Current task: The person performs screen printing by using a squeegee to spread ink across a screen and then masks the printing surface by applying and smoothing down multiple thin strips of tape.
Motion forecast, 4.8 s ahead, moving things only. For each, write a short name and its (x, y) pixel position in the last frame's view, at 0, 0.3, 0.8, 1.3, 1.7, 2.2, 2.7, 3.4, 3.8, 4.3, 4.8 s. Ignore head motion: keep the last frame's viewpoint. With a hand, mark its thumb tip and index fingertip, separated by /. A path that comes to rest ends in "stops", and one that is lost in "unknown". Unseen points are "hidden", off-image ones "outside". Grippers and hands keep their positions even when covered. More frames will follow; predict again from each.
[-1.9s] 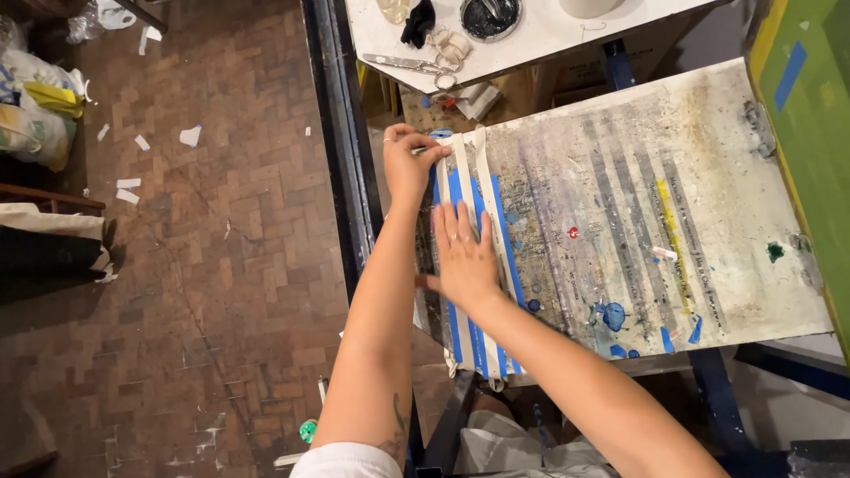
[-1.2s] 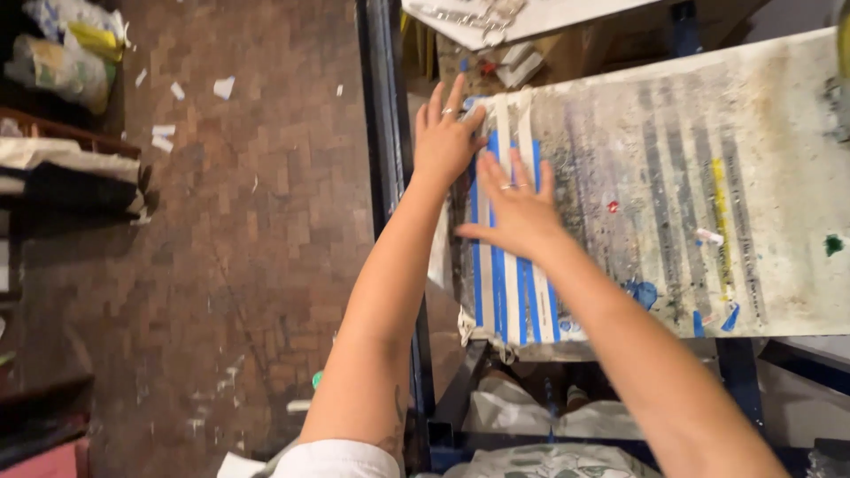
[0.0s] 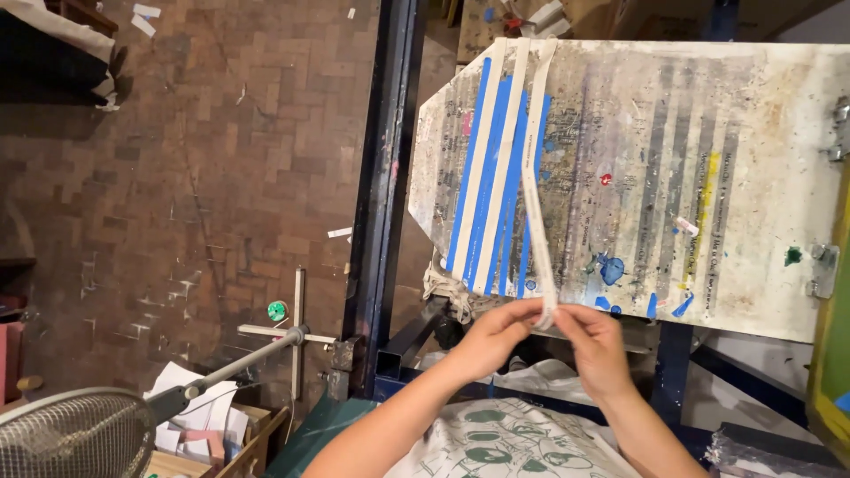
cream fabric ribbon strip: (530, 183) (602, 184) (584, 195) (570, 186) (552, 183) (545, 182) (545, 181) (553, 175) (534, 186) (542, 169) (535, 170)
left hand: (530, 326)/(556, 304) (593, 337)/(629, 315) (569, 306)/(602, 310) (518, 313)/(537, 312) (506, 317)/(519, 323) (503, 328)/(509, 335) (504, 330)/(507, 344) (547, 230)/(549, 234) (562, 72)/(562, 89) (585, 46)/(573, 22) (553, 53)/outside
right hand: (555, 316)/(546, 305) (615, 336)/(614, 325) (615, 306)/(581, 300) (545, 265)/(547, 260) (517, 286)/(528, 275) (511, 286)/(529, 272) (510, 289)/(530, 275) (520, 286)/(556, 215) (503, 284)/(553, 212) (506, 286)/(546, 213) (505, 289)/(530, 222)

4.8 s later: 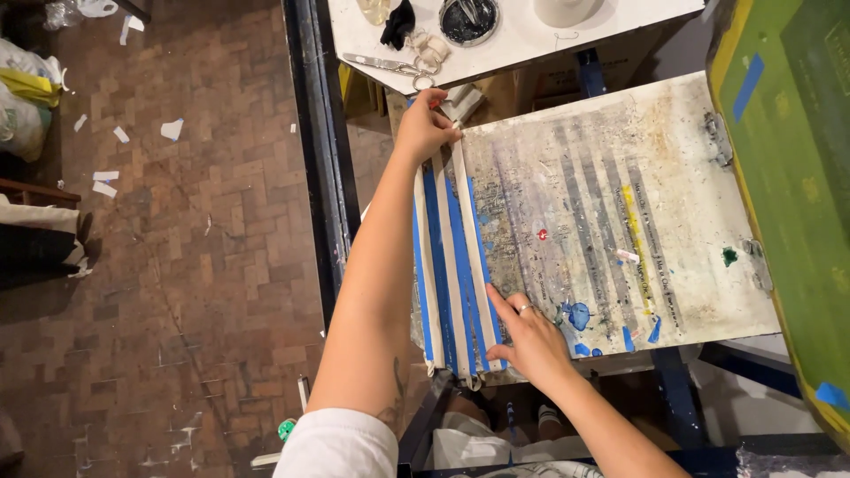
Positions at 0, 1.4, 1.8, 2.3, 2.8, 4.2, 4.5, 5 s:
left hand: (459, 139)/(448, 97) (474, 229)/(454, 140) (472, 229)/(454, 134) (478, 203)/(449, 128) (493, 240)/(438, 191) (411, 195)/(400, 167) (431, 213)/(421, 177) (415, 246)/(400, 213)
right hand: (486, 362)/(488, 290) (490, 370)/(475, 288) (497, 375)/(474, 314) (503, 417)/(495, 349) (505, 418)/(491, 352) (431, 255)/(466, 199) (419, 260)/(456, 195) (434, 293)/(460, 225)

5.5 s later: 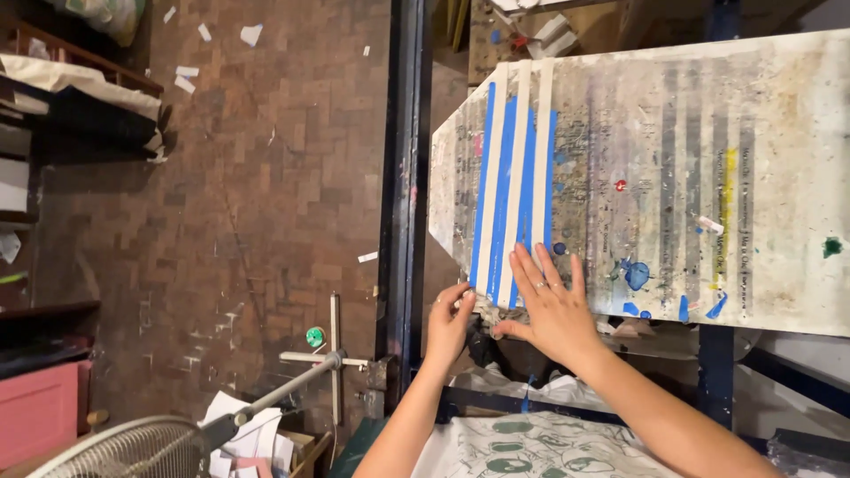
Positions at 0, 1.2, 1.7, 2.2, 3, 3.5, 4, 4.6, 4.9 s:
green mesh printing screen frame: hidden hidden hidden (740, 206) (582, 225) stops
metal-handled squeegee: (810, 454) (810, 454) (810, 454) (810, 454) (810, 454) (843, 476) (698, 234) (531, 99) (524, 107)
left hand: (474, 295)/(471, 285) (482, 285)/(448, 267) (452, 310)/(435, 290) (359, 369)/(349, 347) unknown
right hand: (490, 335)/(513, 257) (510, 337)/(522, 260) unknown

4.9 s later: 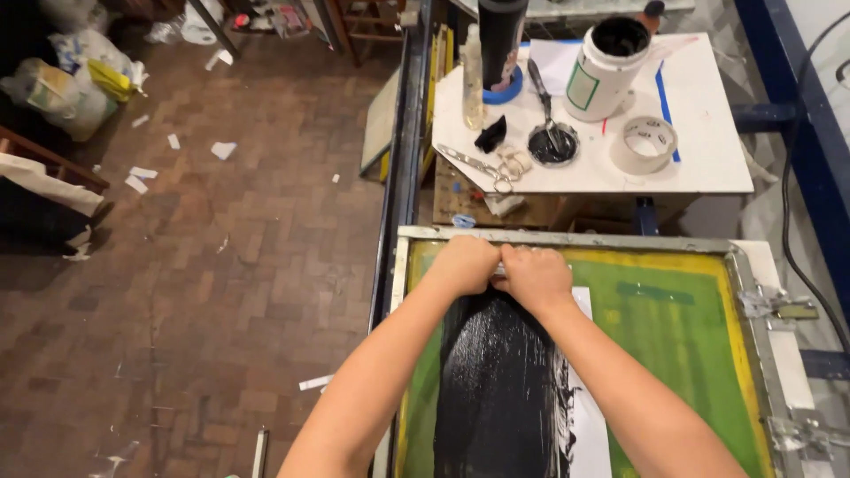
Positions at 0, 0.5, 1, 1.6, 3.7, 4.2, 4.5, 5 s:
green mesh printing screen frame: (578, 372) (578, 372) (578, 372) (578, 372) (578, 372) (574, 360) (573, 354) (570, 347)
metal-handled squeegee: (499, 271) (500, 356) (505, 475) (510, 298) (497, 313) (495, 273) (505, 242) (492, 385)
left hand: (483, 280)/(487, 272) (482, 364)/(482, 356) outside/(482, 476) (488, 311)/(486, 303) outside unknown
right hand: (495, 290)/(513, 266) (492, 373)/(517, 349) outside/(521, 469) (509, 325)/(523, 298) (510, 342)/(524, 319) (503, 291)/(518, 273) (500, 255)/(526, 239) (491, 402)/(526, 397)

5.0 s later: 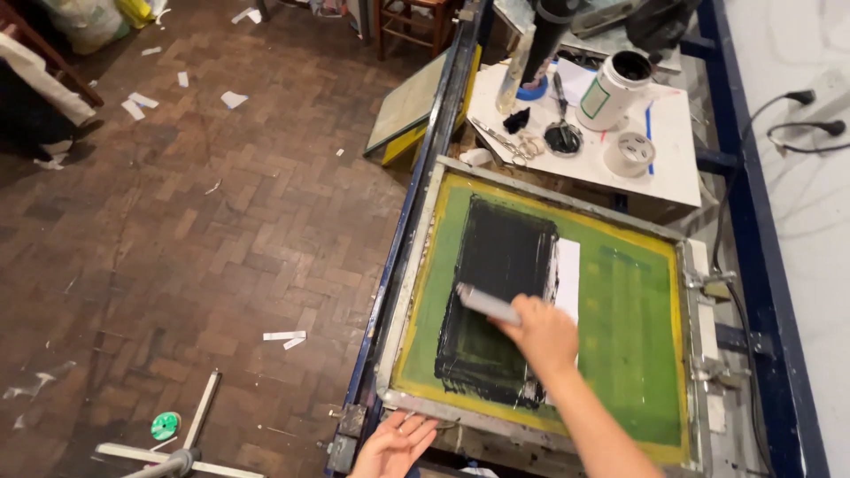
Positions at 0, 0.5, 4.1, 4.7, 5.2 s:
metal-handled squeegee: (491, 307) (477, 388) hidden hidden hidden
left hand: (407, 433)/(407, 413) (410, 441)/(413, 407) (633, 459)/(610, 474) (443, 393)/(452, 392) (450, 381)/(453, 397)
right hand: (491, 317)/(517, 320) (484, 401)/(504, 394) (528, 415)/(527, 414) (525, 423)/(525, 419) (510, 382)/(487, 377)

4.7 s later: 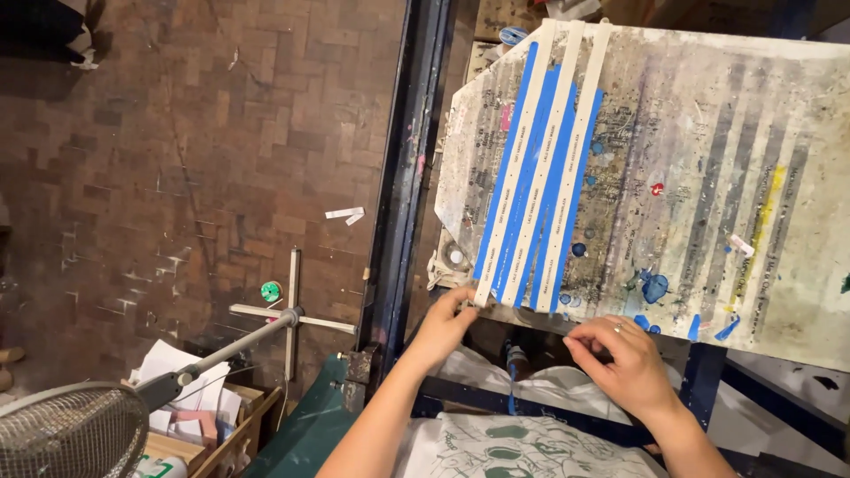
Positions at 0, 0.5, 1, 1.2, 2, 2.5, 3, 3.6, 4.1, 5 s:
cream fabric ribbon strip: (517, 162) (515, 166) (543, 190) (546, 192) (494, 198) (496, 200) (495, 199) (496, 200) (496, 201) (527, 162)
left hand: (473, 307)/(484, 305) (475, 303)/(479, 321) (471, 356)/(475, 358) (457, 338)/(456, 322) (475, 290)/(484, 286) (478, 297)/(483, 299) (479, 298)/(483, 301) (480, 300)/(485, 304) (480, 299)/(485, 301) (572, 48)/(575, 34)
right hand: (569, 346)/(570, 342) (549, 308)/(523, 294) (584, 117)/(555, 117) (553, 169)/(535, 170) (493, 271)/(501, 258) (493, 276)/(506, 264) (492, 276)/(504, 265) (492, 276)/(505, 265) (495, 277)/(506, 266) (493, 274)/(513, 270)

